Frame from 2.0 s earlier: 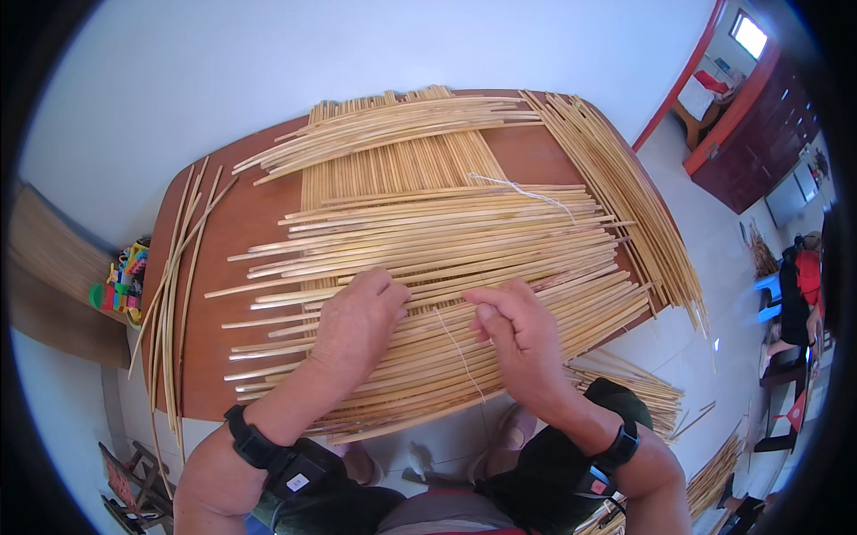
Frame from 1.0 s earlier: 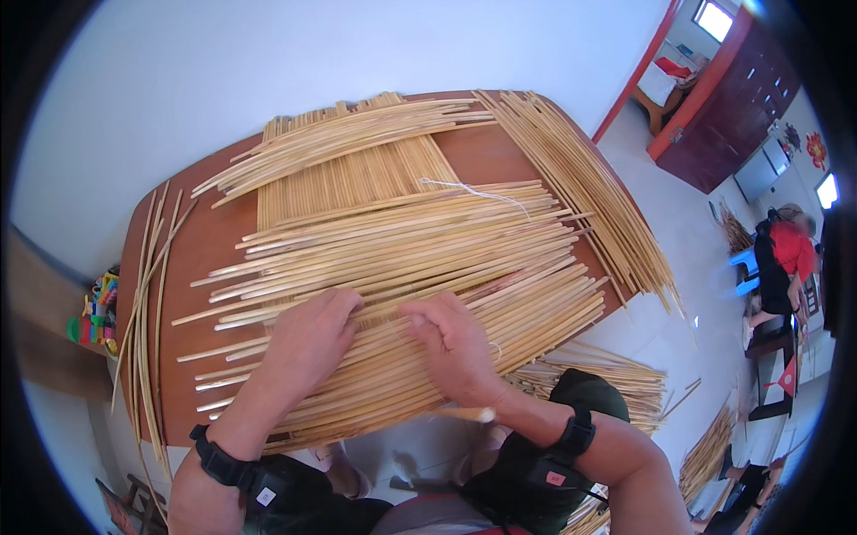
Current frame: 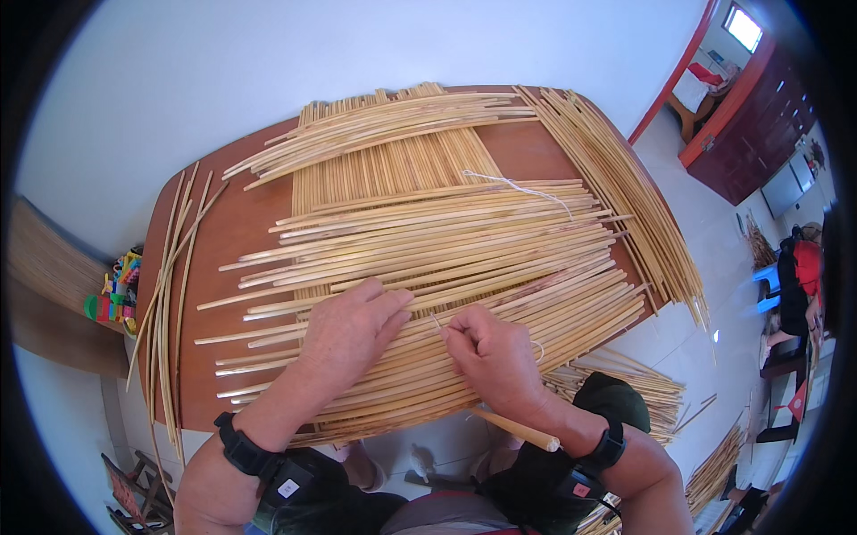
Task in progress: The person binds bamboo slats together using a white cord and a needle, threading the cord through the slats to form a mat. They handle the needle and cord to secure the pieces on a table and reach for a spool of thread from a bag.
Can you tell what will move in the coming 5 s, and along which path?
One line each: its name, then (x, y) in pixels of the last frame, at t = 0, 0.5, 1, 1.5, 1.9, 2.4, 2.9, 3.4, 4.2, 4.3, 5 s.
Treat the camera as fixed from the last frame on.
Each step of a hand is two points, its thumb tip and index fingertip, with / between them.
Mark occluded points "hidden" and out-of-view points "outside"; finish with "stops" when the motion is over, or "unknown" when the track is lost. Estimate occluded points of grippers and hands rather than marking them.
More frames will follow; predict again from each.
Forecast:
right hand: (443, 331)/(452, 328) (443, 331)/(447, 328) (441, 331)/(447, 329) (442, 332)/(448, 329) (443, 331)/(448, 328) (441, 330)/(446, 330) (442, 326)/(437, 328) (439, 326)/(436, 331) (441, 318)/(441, 325) (441, 316)/(443, 324) (447, 305)/(454, 304)

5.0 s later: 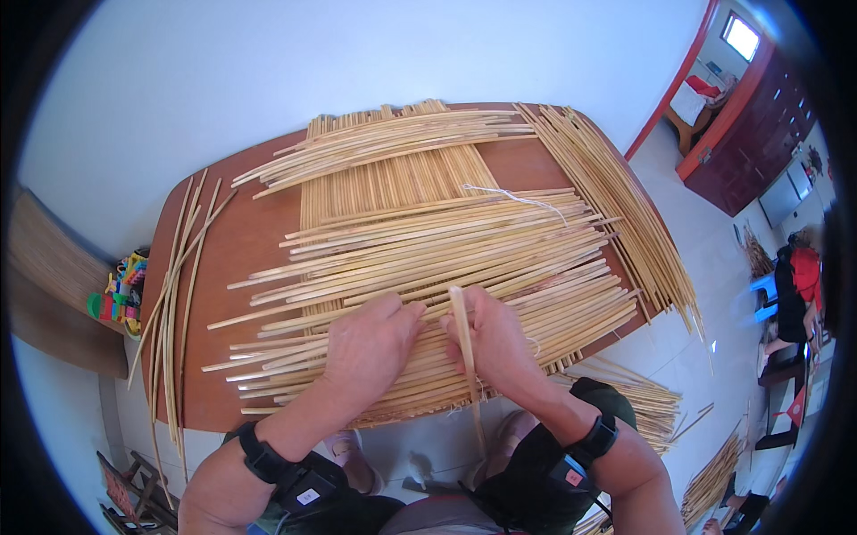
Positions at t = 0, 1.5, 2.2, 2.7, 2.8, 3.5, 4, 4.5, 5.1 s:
single bamboo slat: (469, 361) (469, 361) (460, 388) (508, 413) (512, 408) (517, 376) (520, 365) (513, 375) (513, 375)
needle with white cord: (443, 321) (468, 333) stops
layer of bamboo slats: (426, 288) (448, 283) (448, 283) (448, 283) (448, 283) (448, 283) (450, 280) (454, 281) (447, 288)
left hand: (418, 328)/(417, 311) (402, 310)/(404, 288) (438, 355)/(460, 345) (406, 366)/(418, 356) (406, 373)/(417, 361) (424, 409)/(433, 386) (473, 395)/(501, 346) (479, 391)/(502, 348) (472, 389)/(500, 358)
right hand: (448, 314)/(454, 313) (492, 442)/(494, 428) (448, 435)/(444, 437) (551, 399)/(558, 401) (575, 380)/(584, 380) (591, 342)/(593, 332) (594, 339)/(594, 319) (589, 342)/(589, 323) (578, 352)/(579, 324)

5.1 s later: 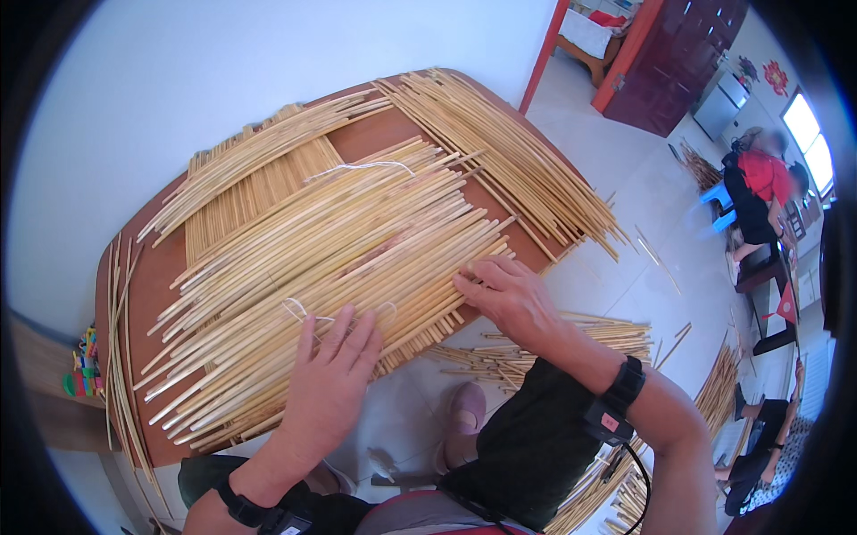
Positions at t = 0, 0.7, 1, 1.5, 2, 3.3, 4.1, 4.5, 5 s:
layer of bamboo slats: (321, 277) (309, 277) (309, 277) (309, 277) (311, 285) (296, 268) stops
left hand: (356, 371)/(373, 334) (332, 426)/(326, 387) (322, 491)/(308, 467) (286, 382)/(253, 332) (319, 367)/(277, 313) (321, 393)/(278, 323) outside (271, 525)/(262, 514) (312, 515)/(308, 507)
right hand: (472, 308)/(460, 278) (475, 332)/(458, 267) (480, 325)/(462, 262) (407, 311)/(399, 256) (345, 334)/(337, 273) (351, 329)/(341, 269) (366, 295)/(352, 243) (368, 301)/(353, 248) (383, 293)/(357, 245)

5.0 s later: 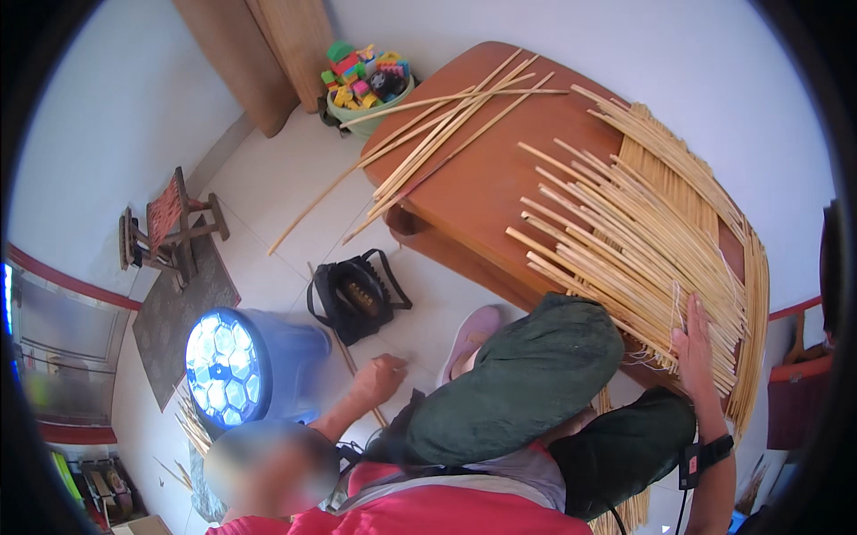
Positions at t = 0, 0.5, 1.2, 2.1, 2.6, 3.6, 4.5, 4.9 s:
white twine wound on a stick: hidden hidden (395, 342) (429, 363) (393, 336) (398, 365) stops
left hand: (405, 373)/(404, 363) (368, 330)/(374, 322) (388, 332)/(402, 329) (431, 361)/(440, 349) (405, 330)/(406, 335) (342, 356)/(338, 353) (350, 317)/(335, 293) (360, 426)/(359, 421)

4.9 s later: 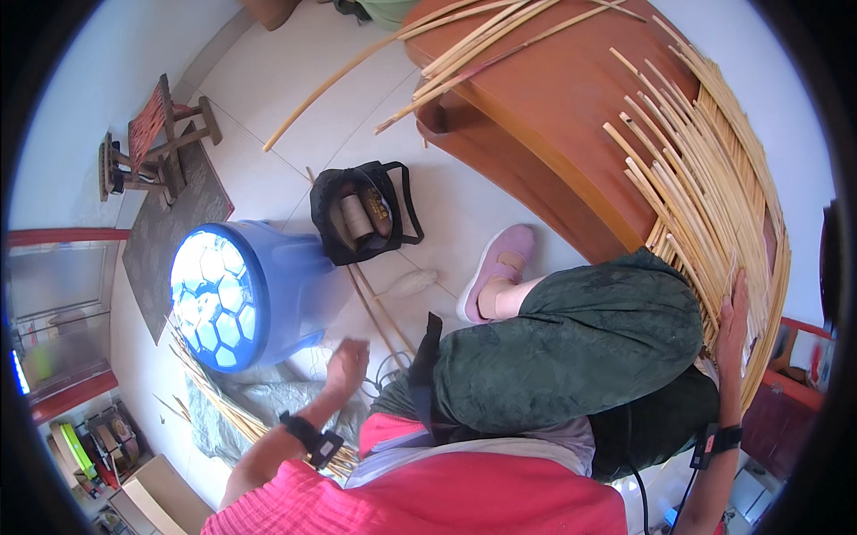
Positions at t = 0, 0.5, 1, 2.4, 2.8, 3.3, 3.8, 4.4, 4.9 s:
white twine wound on a stick: hidden hidden (525, 333) (530, 342) (564, 351) (682, 357) (685, 374) (690, 378) (670, 388)
left hand: (367, 351)/(366, 345) (373, 380)/(375, 369) (486, 292)/(498, 274) (531, 335)/(527, 340) (521, 331)/(519, 334) (477, 153)/(486, 144) (708, 369)/(714, 358) (713, 348)/(705, 337) (681, 390)/(687, 353)
right hand: (730, 298)/(744, 272) (741, 302)/(762, 273) (724, 373)/(753, 345) (590, 372)/(595, 353) (591, 360)/(585, 356) (684, 380)/(683, 368) (667, 383)/(653, 376) (656, 404)/(644, 400) (642, 411)/(626, 405)

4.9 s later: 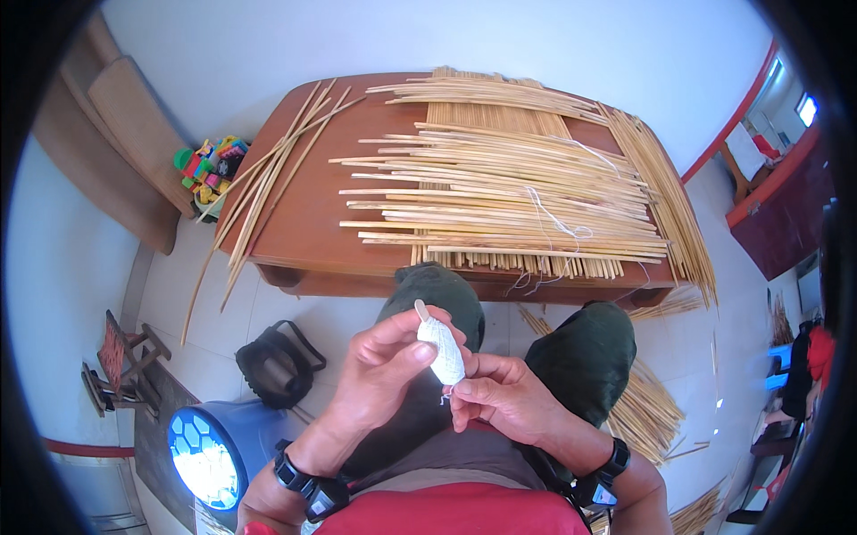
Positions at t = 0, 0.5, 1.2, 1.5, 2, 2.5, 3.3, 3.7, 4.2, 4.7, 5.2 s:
white twine wound on a stick: (441, 350) (313, 388) (359, 416) (374, 424) (374, 424) hidden hidden hidden hidden hidden hidden
spool of white thread: hidden (277, 371) (277, 371) (277, 371) (277, 371) (278, 367) (325, 379) (342, 396) (351, 406) (355, 415) (323, 393)
left hand: (426, 346)/(446, 315) (302, 369)/(313, 372) (353, 407)/(342, 392) (357, 403)/(341, 388) (342, 402)/(334, 395) (288, 370)/(282, 374) (310, 391)/(354, 373) (321, 400)/(368, 386) (338, 407)/(371, 393) (351, 412)/(377, 400) (296, 386)/(338, 387)
right hand: (458, 382)/(445, 386) (461, 394)/(449, 394) (445, 392)/(436, 396) (446, 387)/(434, 392) (447, 383)/(437, 389) (445, 384)/(435, 389) (384, 360)/(375, 357) (375, 370)/(367, 362) (405, 397)/(397, 392) (420, 417)/(411, 409) (444, 370)/(439, 370)

